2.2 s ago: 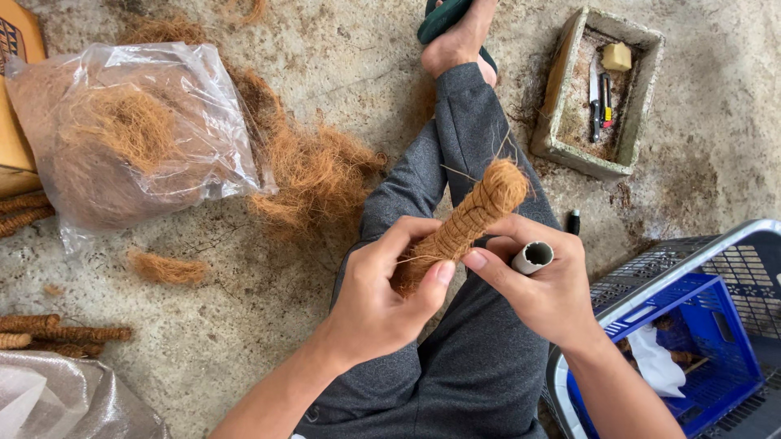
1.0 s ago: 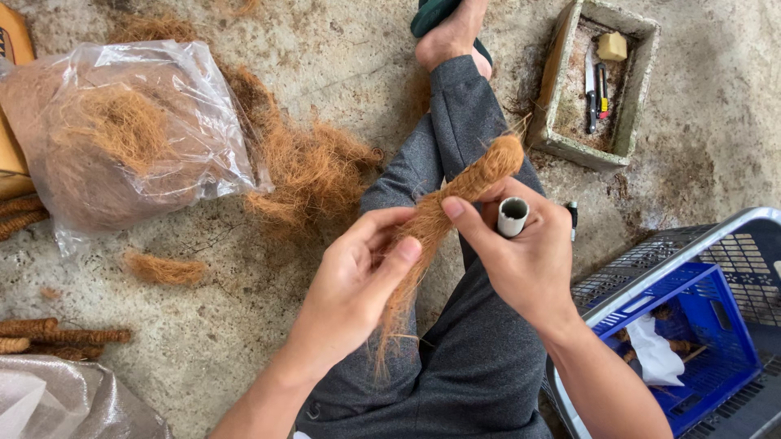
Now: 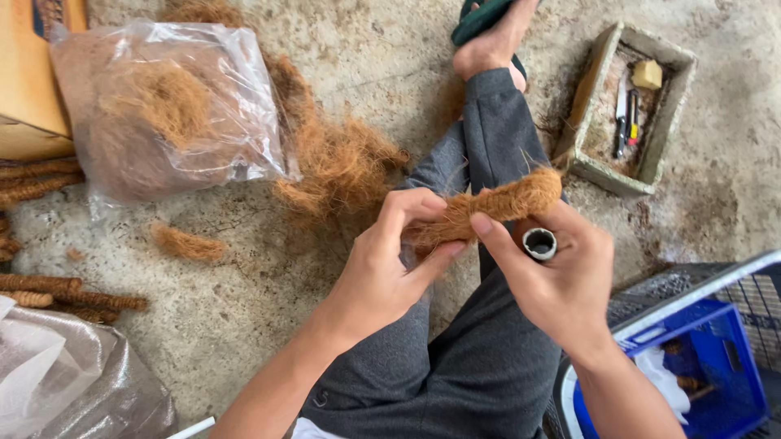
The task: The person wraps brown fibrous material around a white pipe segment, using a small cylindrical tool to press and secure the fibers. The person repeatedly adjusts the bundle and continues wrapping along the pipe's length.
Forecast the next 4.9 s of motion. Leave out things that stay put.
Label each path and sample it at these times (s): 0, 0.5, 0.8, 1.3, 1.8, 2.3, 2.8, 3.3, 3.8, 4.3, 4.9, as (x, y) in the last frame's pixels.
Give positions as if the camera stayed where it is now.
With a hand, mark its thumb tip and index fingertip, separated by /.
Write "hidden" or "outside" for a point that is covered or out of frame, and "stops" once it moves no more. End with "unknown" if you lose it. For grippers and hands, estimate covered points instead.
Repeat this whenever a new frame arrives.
white pipe wrapped in brown fiber: (449, 219) (449, 213) (465, 200) (453, 196) (421, 193) (456, 176) (449, 173) (455, 176) (451, 174) stops
short gray cylindrical tube tool: (539, 245) (545, 214) (539, 197) (511, 191) (516, 185) (523, 160) (484, 170) (487, 178) (484, 173) (479, 175) (481, 161)
left hand: (455, 251)/(434, 208) (374, 205)/(392, 158) (472, 223)/(465, 173) (475, 234)/(449, 153) (456, 201)/(444, 224) (488, 176)/(476, 186) (465, 179)/(452, 189) (474, 175)/(462, 192) (471, 174)/(462, 191) (465, 174)/(456, 192) (465, 171)/(459, 184)
right hand: (482, 220)/(490, 207) (495, 194)/(506, 208) (482, 185)/(481, 200) (453, 178)/(465, 195) (478, 186)/(461, 200) (505, 153)/(489, 157) (469, 174)/(467, 174) (471, 174)/(471, 177) (470, 173)/(469, 176) (464, 174)/(464, 175) (464, 147)/(464, 168)

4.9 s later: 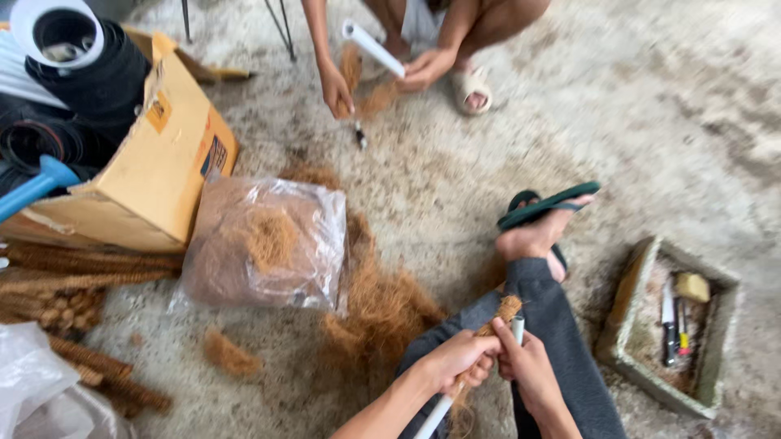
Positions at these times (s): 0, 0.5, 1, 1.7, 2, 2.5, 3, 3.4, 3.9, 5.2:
white pipe wrapped in brown fiber: (483, 335) (464, 278) (477, 222) (459, 220) (454, 223) (438, 287) (506, 430) outside outside outside
short gray cylindrical tube tool: (517, 332) (592, 318) (560, 306) (535, 305) (533, 305) (553, 327) (580, 435) outside outside outside
left hand: (502, 339)/(495, 350) (544, 299)/(537, 249) (517, 287)/(532, 262) (496, 276)/(508, 263) (494, 279)/(503, 263) (493, 317)/(493, 285) outside/(508, 412) outside outside outside/(460, 430)
right hand: (502, 316)/(502, 336) (577, 290)/(564, 307) (561, 286)/(546, 298) (528, 281)/(520, 289) (526, 281)/(518, 289) (539, 307)/(531, 320) (542, 415)/(541, 430) outside outside outside

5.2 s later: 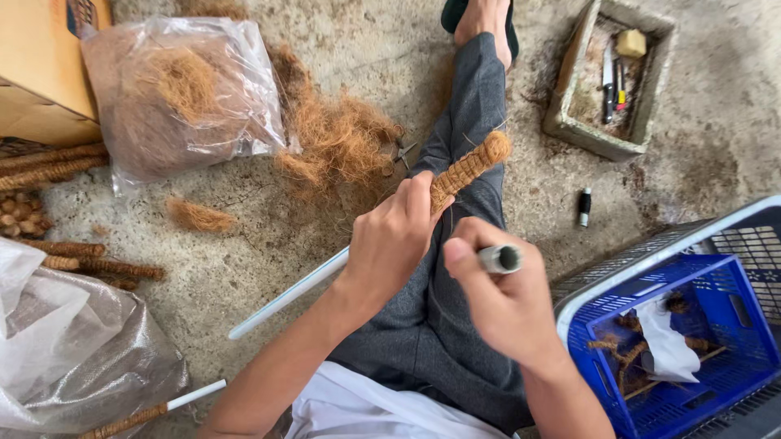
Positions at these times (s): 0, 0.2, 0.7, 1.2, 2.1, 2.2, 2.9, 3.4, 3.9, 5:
white pipe wrapped in brown fiber: (433, 195) (419, 148) (400, 117) (408, 136) (436, 129) (436, 134) (431, 144) stops
short gray cylindrical tube tool: (498, 260) (457, 199) (468, 103) (460, 116) (468, 129) stops
left hand: (447, 201)/(424, 175) (432, 155)/(414, 145) (424, 119)/(426, 118) (415, 104)/(428, 132) (431, 119)/(418, 118) (436, 137)/(420, 127) (437, 149)/(423, 147) (442, 144)/(424, 153) stops
right hand: (451, 245)/(463, 277) (431, 190)/(442, 211) (445, 104)/(455, 127) (448, 111)/(446, 132) (443, 126)/(447, 142) stops

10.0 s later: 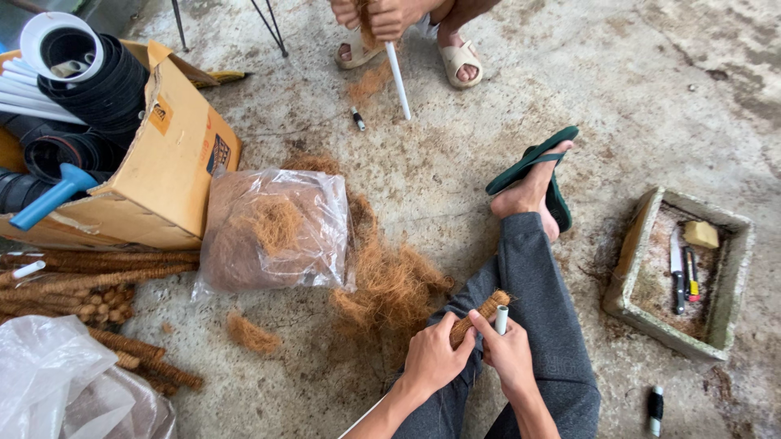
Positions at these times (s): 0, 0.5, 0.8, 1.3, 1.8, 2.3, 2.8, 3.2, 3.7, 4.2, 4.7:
left hand: (474, 332)/(460, 333) (477, 325)/(460, 324) (477, 325)/(458, 326) (477, 329)/(461, 329) (477, 332)/(460, 330) (476, 332)/(460, 328) (476, 332)/(459, 330) (476, 332)/(460, 329) (475, 333)/(459, 331) (473, 332)/(458, 332) (481, 324)/(465, 308)

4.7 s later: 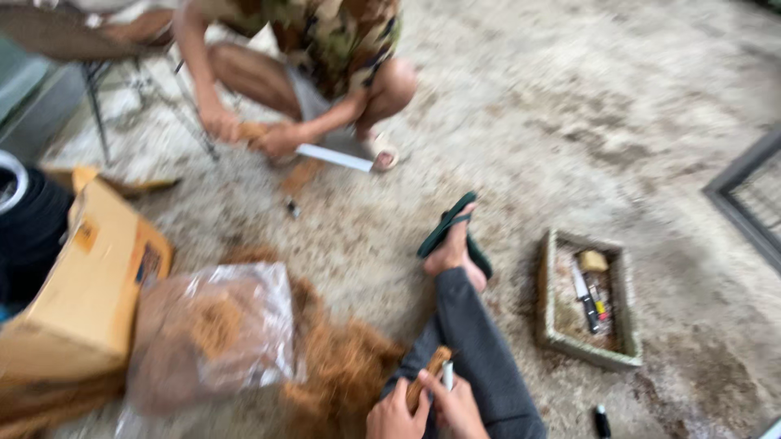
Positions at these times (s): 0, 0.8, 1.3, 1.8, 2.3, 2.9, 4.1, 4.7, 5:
white pipe wrapped in brown fiber: (415, 393) (420, 400) (422, 408) (444, 435) (463, 434) (427, 385) (405, 398) hidden hidden
short gray cylindrical tube tool: (447, 377) (452, 393) (468, 416) outside (524, 428) (484, 390) (496, 383) outside (471, 411)
left hand: (428, 387)/(411, 375) (442, 388)/(429, 385) (427, 400)/(414, 396) outside/(440, 423) (480, 435)/(470, 415) (434, 392)/(422, 372) (398, 366)/(432, 395) (467, 369)/(456, 358) (477, 373)/(464, 358)
right hand: (423, 370)/(431, 384) (432, 376)/(433, 382) (443, 405)/(440, 415) (468, 430)/outside (489, 416)/(479, 413) (453, 394)/(461, 405) (467, 381)/(477, 405) outside (483, 426)/(500, 409)

